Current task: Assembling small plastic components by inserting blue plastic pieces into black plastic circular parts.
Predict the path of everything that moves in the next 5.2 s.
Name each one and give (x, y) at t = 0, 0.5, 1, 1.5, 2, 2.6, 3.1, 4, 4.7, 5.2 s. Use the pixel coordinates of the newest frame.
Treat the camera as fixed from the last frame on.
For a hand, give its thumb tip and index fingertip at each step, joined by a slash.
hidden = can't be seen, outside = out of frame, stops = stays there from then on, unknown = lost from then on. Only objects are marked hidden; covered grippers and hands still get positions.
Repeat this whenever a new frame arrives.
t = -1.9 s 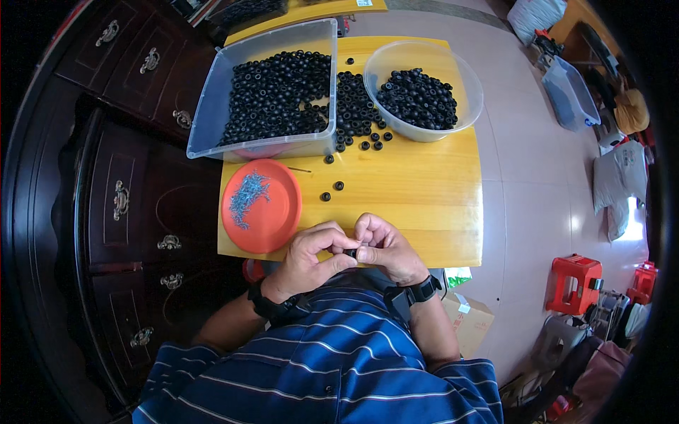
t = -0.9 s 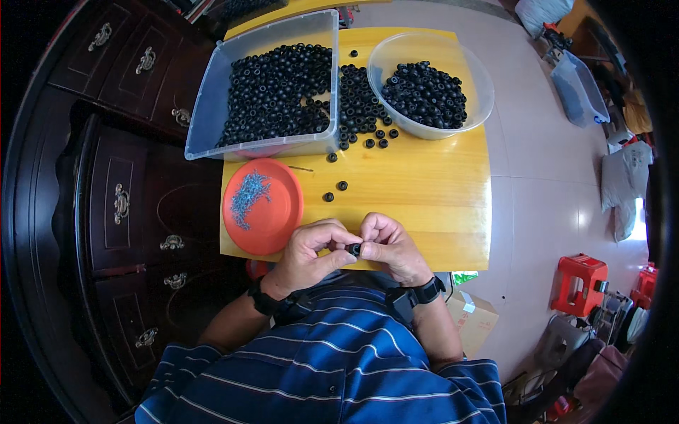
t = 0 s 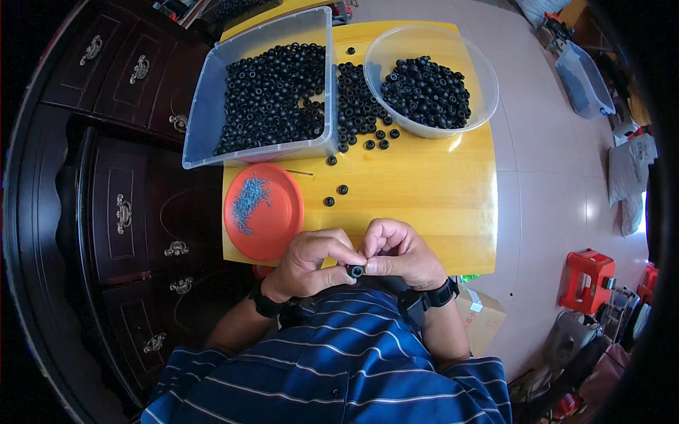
black plastic ring assembly: (355, 271) (347, 267) (415, 125) hidden hidden hidden hidden hidden hidden hidden
left hand: (354, 278)/(357, 265) (351, 278)/(349, 265) (322, 266)/(324, 251) (309, 273)/(310, 266) (304, 275)/(305, 270) (302, 283)/(302, 278) (247, 278)/(247, 268) (329, 102)/(327, 105) (328, 125)/(319, 124) (337, 154)/(333, 163)
right hand: (367, 266)/(368, 254) (353, 267)/(362, 255) (422, 122)/(432, 124) (335, 204)/(340, 187) (382, 146)/(385, 136) (351, 161)/(368, 152) (373, 143)/(386, 137) (328, 161)/(345, 162) stops

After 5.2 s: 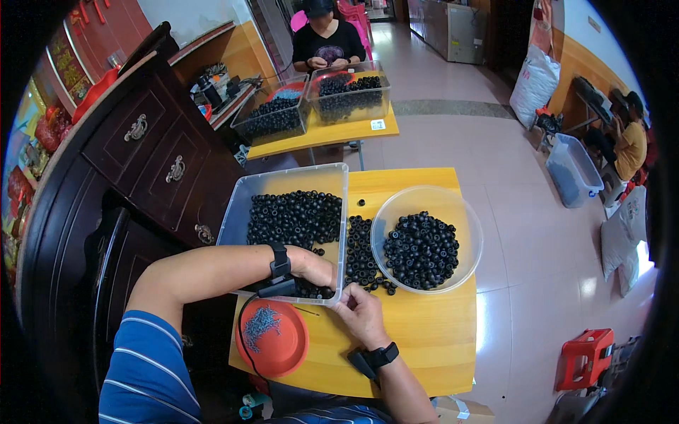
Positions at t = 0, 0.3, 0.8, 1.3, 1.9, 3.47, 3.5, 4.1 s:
handful of black plastic parts: hidden hidden hidden hidden (300, 263) (378, 334) (378, 334) (373, 339)
left hand: (342, 297)/(337, 303) (340, 295)/(338, 299) (332, 291)/(327, 291) (328, 298)/(328, 302) (329, 262)/(317, 269) (367, 308)/(380, 308) (363, 308)/(378, 306) (348, 309)/(370, 305)
right hand: (331, 301)/(345, 305) (330, 300)/(346, 304) (328, 301)/(345, 305) (326, 302)/(344, 304) (328, 302)/(346, 305) (400, 324)/(394, 304) (401, 323)/(395, 304) (417, 321)/(403, 301)

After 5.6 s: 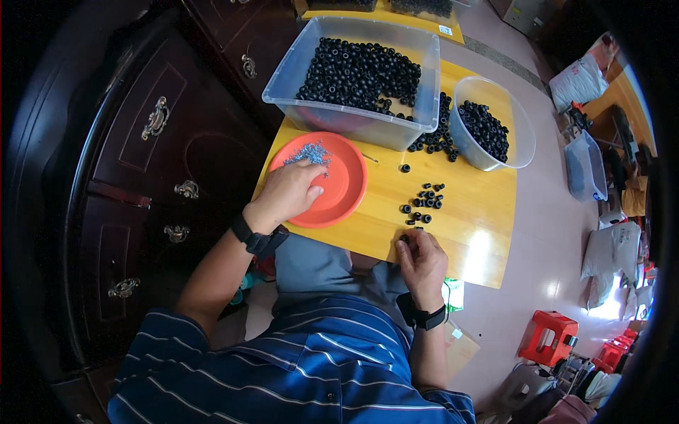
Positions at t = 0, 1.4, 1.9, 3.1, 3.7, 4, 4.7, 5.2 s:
small blue pin: hidden hidden (328, 193) (313, 194) (317, 192) (319, 191) (327, 192) (364, 240)
left hand: (318, 188)/(322, 170) (317, 191)/(312, 186) (325, 195)/(319, 190) (306, 195)/(307, 195) (306, 189)/(305, 198) (312, 191)/(310, 199) (319, 193)/(326, 192) (356, 242)/(359, 240)
right hand: (403, 243)/(409, 236) (411, 240)/(422, 228) (366, 212)/(368, 208) (318, 197)/(314, 199) (328, 196)/(331, 189) (320, 199)/(322, 197) (340, 197)/(334, 201) (372, 243)/(370, 244)

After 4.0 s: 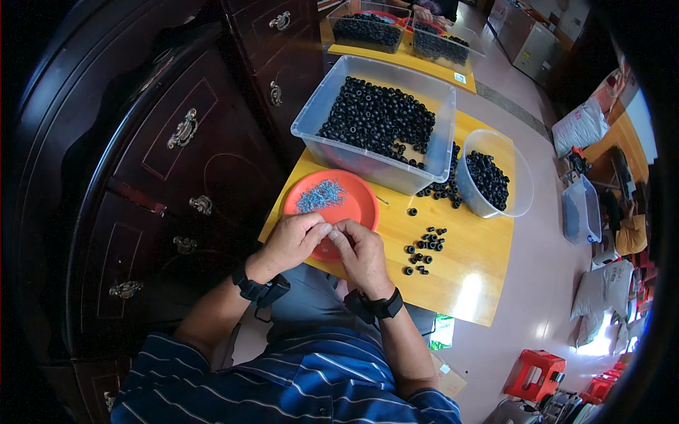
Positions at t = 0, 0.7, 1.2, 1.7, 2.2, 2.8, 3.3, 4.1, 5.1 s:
small blue pin: (332, 226) (341, 228) (371, 276) (376, 292) (378, 292) (411, 291) (421, 301) hidden hidden
black plastic ring: (407, 270) (407, 270) (407, 270) (407, 270) (415, 278) (418, 294) (422, 300) (426, 304) (426, 294)
small black plastic insert: (413, 260) (413, 260) (413, 260) (413, 260) (413, 260) (413, 260) (413, 260) (413, 260) (401, 267)
left hand: (327, 226)/(323, 232) (334, 228)/(340, 228) (363, 276)/(366, 275) (372, 294)/(370, 293) (372, 293)/(370, 292) (404, 291)/(406, 287) (412, 304)/(422, 294) (421, 307)/(433, 294) (396, 271)/(396, 267)
right hand: (333, 234)/(334, 232) (352, 233)/(346, 236) (377, 279)/(374, 279) (409, 281)/(416, 273) (409, 284)/(416, 279) (420, 296)/(419, 285) (421, 302)/(415, 292) (428, 303)/(416, 297) (426, 295)/(422, 288)

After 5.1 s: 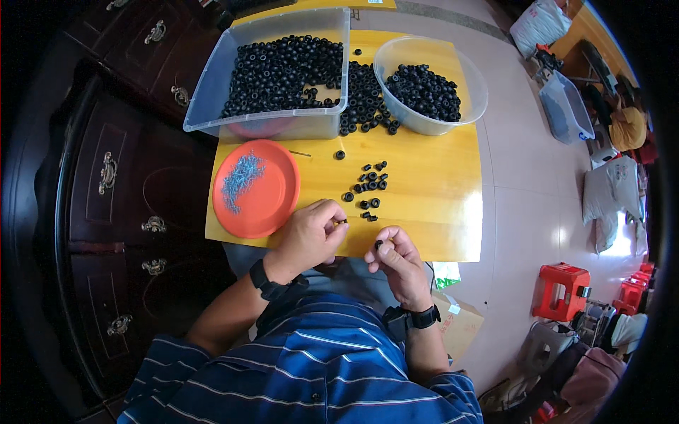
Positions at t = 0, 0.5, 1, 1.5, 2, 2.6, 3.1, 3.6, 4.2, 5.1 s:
black plastic ring: (379, 245) (363, 244) (352, 247) (343, 255) (342, 253) (344, 253) (344, 254) (342, 257) (340, 267) (331, 283)
small black plastic insert: (343, 222) (336, 239) (333, 246) (336, 255) (339, 253) (341, 254) (340, 255) (340, 258) hidden hidden
left hand: (343, 226)/(340, 222) (339, 246)/(340, 236) (329, 249)/(333, 241) (334, 258)/(336, 247) (336, 258)/(335, 248) (336, 258)/(336, 249) (336, 259)/(335, 251) (337, 262)/(334, 254) (335, 273)/(340, 253) (336, 293)/(336, 278)
right hand: (382, 245)/(377, 238) (372, 245)/(354, 236) (362, 248)/(350, 238) (352, 259)/(346, 243) (356, 255)/(342, 243) (356, 254)/(343, 242) (360, 248)/(346, 243) (355, 253)/(346, 245) (352, 263)/(349, 251) (342, 281)/(347, 267)

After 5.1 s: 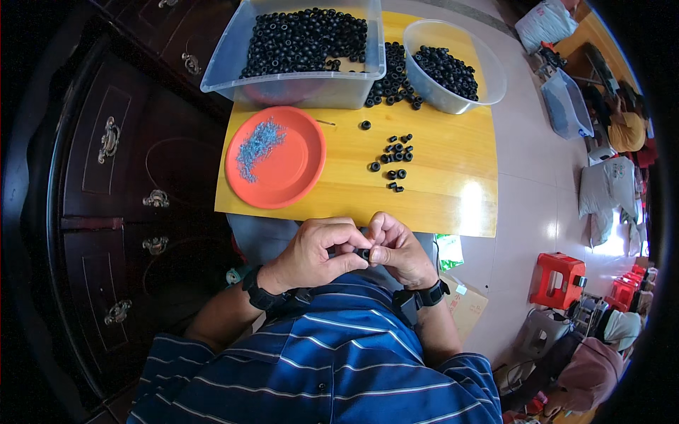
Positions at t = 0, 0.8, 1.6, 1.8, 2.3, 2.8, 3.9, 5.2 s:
black plastic ring: (363, 253) (357, 258) (343, 283) (345, 286) (344, 265) hidden hidden hidden
left hand: (365, 265)/(366, 248) (359, 269)/(361, 252) (345, 291)/(345, 278) (347, 289)/(346, 278) (345, 280)/(349, 256) (273, 197)/(269, 185) (285, 172)/(283, 168) (279, 171)/(276, 169)
right hand: (372, 252)/(375, 237) (367, 257)/(373, 240) (352, 285)/(364, 267) (354, 287)/(371, 262) (351, 261)/(359, 252) (468, 73)/(474, 76) (414, 183)/(418, 177) (527, 248)/(484, 242)

